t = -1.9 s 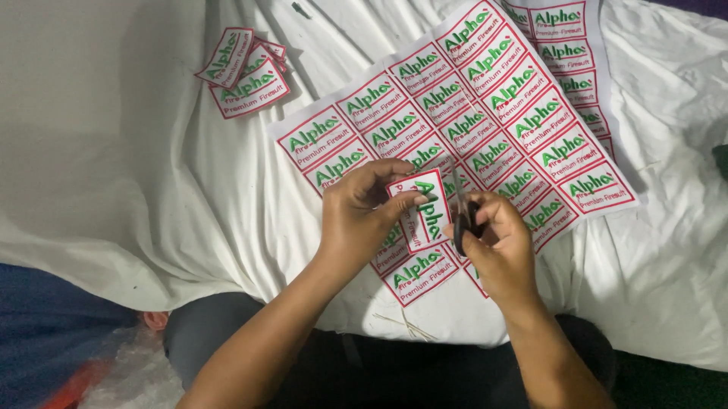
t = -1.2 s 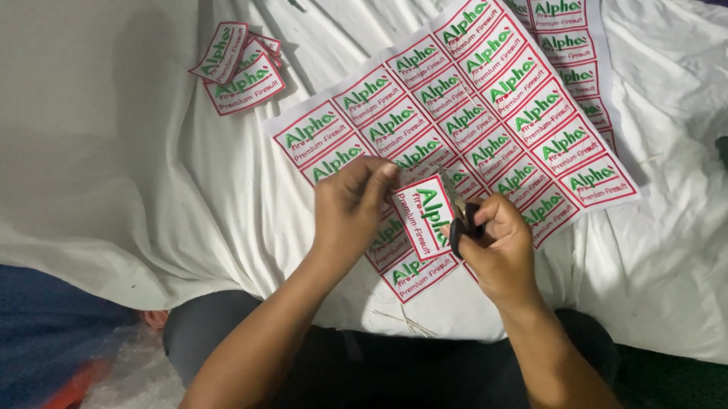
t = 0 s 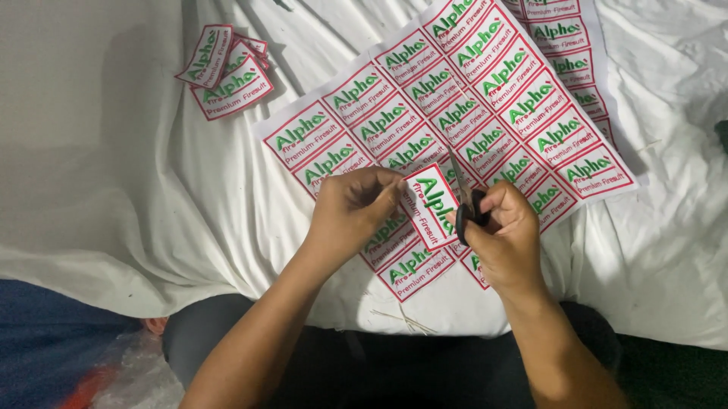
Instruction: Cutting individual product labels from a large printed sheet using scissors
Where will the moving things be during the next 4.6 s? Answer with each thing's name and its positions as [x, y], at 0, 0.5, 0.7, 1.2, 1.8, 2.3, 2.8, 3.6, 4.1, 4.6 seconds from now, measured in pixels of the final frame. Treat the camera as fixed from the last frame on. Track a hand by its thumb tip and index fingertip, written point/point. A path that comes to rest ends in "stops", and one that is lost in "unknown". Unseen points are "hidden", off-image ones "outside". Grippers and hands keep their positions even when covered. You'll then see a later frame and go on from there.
red-bordered Alpha label: [433, 207] [427, 203] [428, 190] [427, 193] [420, 209] [416, 230] [396, 203] [378, 194] [375, 190] [386, 200]
black-handled scissors: [465, 200] [473, 193] [477, 186] [493, 173] [461, 193] [457, 198] [453, 200] [418, 210] [421, 207] [425, 206]
left hand: [396, 186]/[407, 190] [409, 185]/[410, 189] [405, 179]/[410, 181] [419, 203]/[418, 185] [436, 221]/[426, 165] [421, 225]/[425, 211] [396, 188]/[400, 166] [384, 166]/[382, 165] [382, 170]/[377, 180] [391, 180]/[383, 192]
right hand: [448, 213]/[483, 212] [454, 203]/[483, 205] [457, 202]/[484, 205] [471, 189]/[497, 195] [451, 212]/[485, 211] [451, 210]/[483, 209] [440, 216]/[465, 217] [418, 235]/[448, 227] [417, 227]/[457, 224] [418, 225]/[461, 225]

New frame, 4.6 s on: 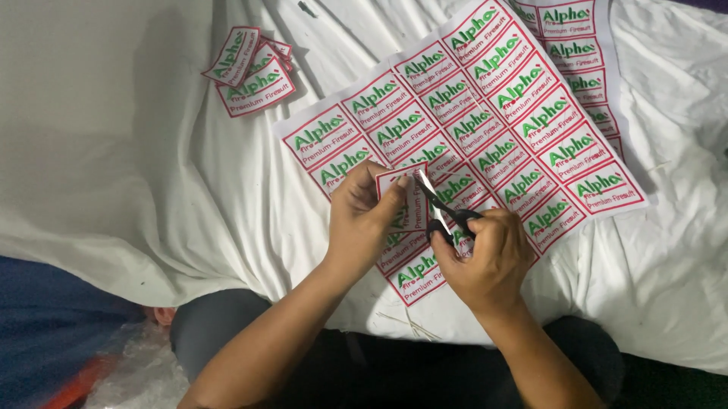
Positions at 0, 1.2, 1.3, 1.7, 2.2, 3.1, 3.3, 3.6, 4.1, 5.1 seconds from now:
red-bordered Alpha label: [403, 199] [412, 207] [411, 207] [407, 213] [406, 214] [405, 205] [405, 205] [405, 205] [405, 206] [434, 234]
black-handled scissors: [439, 208] [449, 202] [447, 202] [444, 206] [441, 208] [459, 217] [454, 226] [451, 222] [452, 220] [476, 208]
left hand: [409, 180]/[401, 191] [414, 188]/[416, 176] [412, 188]/[417, 172] [412, 182]/[414, 164] [410, 185]/[407, 183] [402, 178]/[403, 181] [401, 178]/[402, 181] [402, 178]/[402, 183] [404, 180]/[403, 183] [432, 206]/[429, 205]
right hand: [431, 227]/[473, 229] [449, 222]/[480, 221] [449, 223]/[479, 220] [444, 226]/[474, 221] [438, 226]/[476, 222] [450, 242]/[464, 236] [453, 253]/[456, 246] [453, 246]/[454, 242] [459, 241]/[457, 250] [455, 227]/[480, 224]

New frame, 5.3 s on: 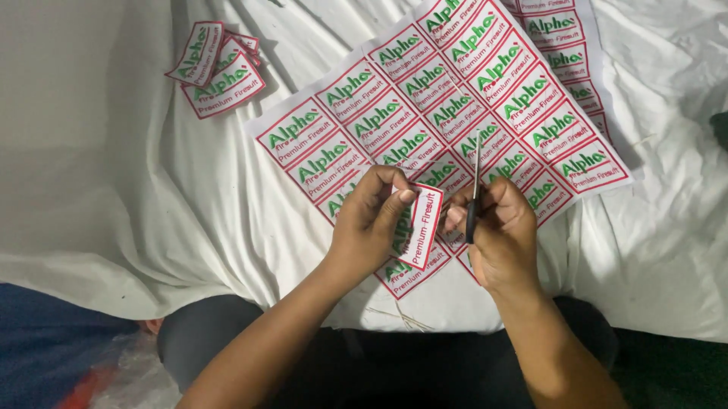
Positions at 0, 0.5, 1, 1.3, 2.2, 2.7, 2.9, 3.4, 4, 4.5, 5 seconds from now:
red-bordered Alpha label: [415, 225] [388, 211] [390, 210] [393, 210] [398, 218] [391, 206] [391, 208] [394, 211] [402, 211] [400, 214] [409, 217]
black-handled scissors: [474, 195] [430, 224] [423, 221] [423, 221] [428, 226] [421, 215] [419, 214] [415, 213] [417, 211] [416, 211] [431, 207]
left hand: [408, 194]/[408, 194] [381, 165]/[382, 169] [374, 163]/[376, 169] [375, 162]/[377, 170] [379, 175]/[381, 183] [378, 161]/[381, 170] [383, 164]/[385, 172] [390, 167]/[391, 172] [396, 168]/[393, 174] [391, 165]/[391, 170] [389, 167]/[398, 170]
right hand: [446, 211]/[477, 210] [438, 242]/[430, 252] [437, 239]/[423, 258] [443, 235]/[428, 261] [449, 235]/[433, 268] [422, 249]/[455, 231] [420, 239]/[454, 226] [418, 235]/[450, 223] [419, 233]/[448, 224] [424, 229]/[449, 222] [416, 224]/[443, 222]

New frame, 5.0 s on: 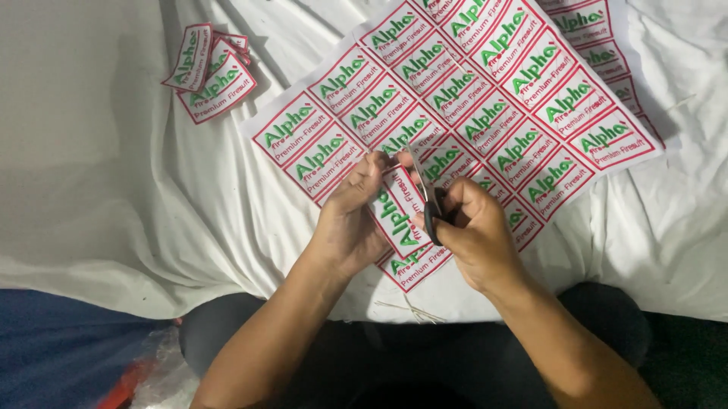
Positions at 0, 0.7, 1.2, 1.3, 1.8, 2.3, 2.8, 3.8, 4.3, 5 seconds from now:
red-bordered Alpha label: [402, 212] [416, 202] [410, 201] [407, 199] [384, 192] [388, 194] [393, 195] [420, 203] [420, 204] [385, 188]
black-handled scissors: [427, 200] [451, 187] [451, 191] [447, 192] [426, 193] [426, 193] [445, 189] [452, 187] [456, 185] [421, 194]
left hand: [375, 163]/[385, 164] [407, 187]/[393, 164] [388, 176]/[385, 177] [379, 173]/[378, 176] [368, 167]/[366, 170] [373, 170]/[370, 176] [371, 171]/[370, 177] [410, 190]/[395, 170] [407, 190]/[401, 167] [373, 169]/[364, 147]
right hand: [411, 219]/[441, 215] [429, 205]/[466, 207] [432, 213]/[467, 214] [437, 214]/[469, 213] [424, 216]/[469, 206] [425, 212]/[466, 207] [445, 204]/[476, 203] [440, 211]/[478, 208] [434, 205]/[472, 206] [413, 214]/[462, 205]

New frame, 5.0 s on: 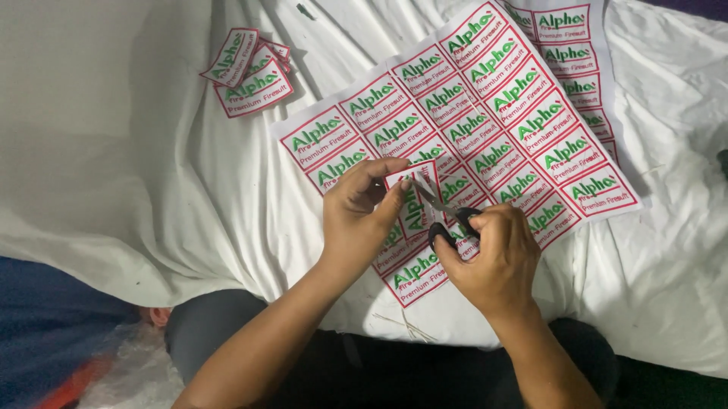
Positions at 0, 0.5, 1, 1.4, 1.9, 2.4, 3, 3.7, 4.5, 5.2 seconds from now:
red-bordered Alpha label: [414, 200] [414, 199] [413, 198] [414, 198] [413, 198] [416, 198] [434, 240] [381, 160] [398, 140] [393, 145]
black-handled scissors: [440, 211] [438, 212] [438, 213] [442, 213] [443, 210] [442, 210] [482, 200] [448, 209] [439, 217] [440, 216]
left hand: [406, 182]/[401, 161] [406, 183]/[402, 162] [409, 186]/[403, 163] [411, 187]/[404, 167] [409, 189]/[404, 171] [412, 186]/[406, 170] [444, 221]/[442, 174] [406, 183]/[408, 184] [399, 180]/[401, 167] [404, 186]/[401, 179]
right hand: [430, 228]/[477, 226] [429, 231]/[471, 231] [428, 228]/[470, 232] [434, 225]/[472, 233] [436, 224]/[474, 232] [438, 225]/[473, 229] [461, 210]/[488, 210] [439, 231]/[470, 225] [431, 233]/[473, 228] [432, 233]/[474, 231]

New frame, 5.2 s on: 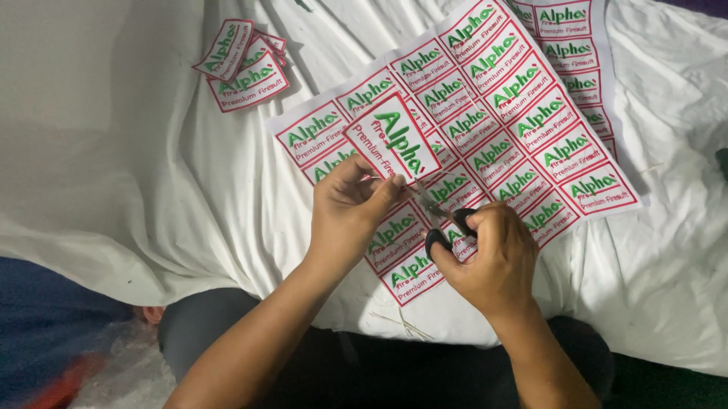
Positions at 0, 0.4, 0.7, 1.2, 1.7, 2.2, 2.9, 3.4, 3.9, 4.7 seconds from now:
red-bordered Alpha label: [391, 140] [398, 148] [391, 146] [392, 149] [389, 151] [389, 144] [387, 144] [385, 153] [384, 151] [387, 157]
black-handled scissors: [438, 214] [437, 215] [437, 215] [440, 215] [439, 214] [451, 211] [450, 207] [447, 209] [453, 211] [447, 229]
right hand: [430, 230]/[473, 228] [430, 235]/[472, 231] [435, 234]/[469, 232] [437, 233]/[471, 229] [440, 240]/[467, 235] [442, 232]/[475, 233] [445, 221]/[483, 224] [441, 224]/[481, 229] [446, 225]/[476, 235] [450, 252]/[453, 257]

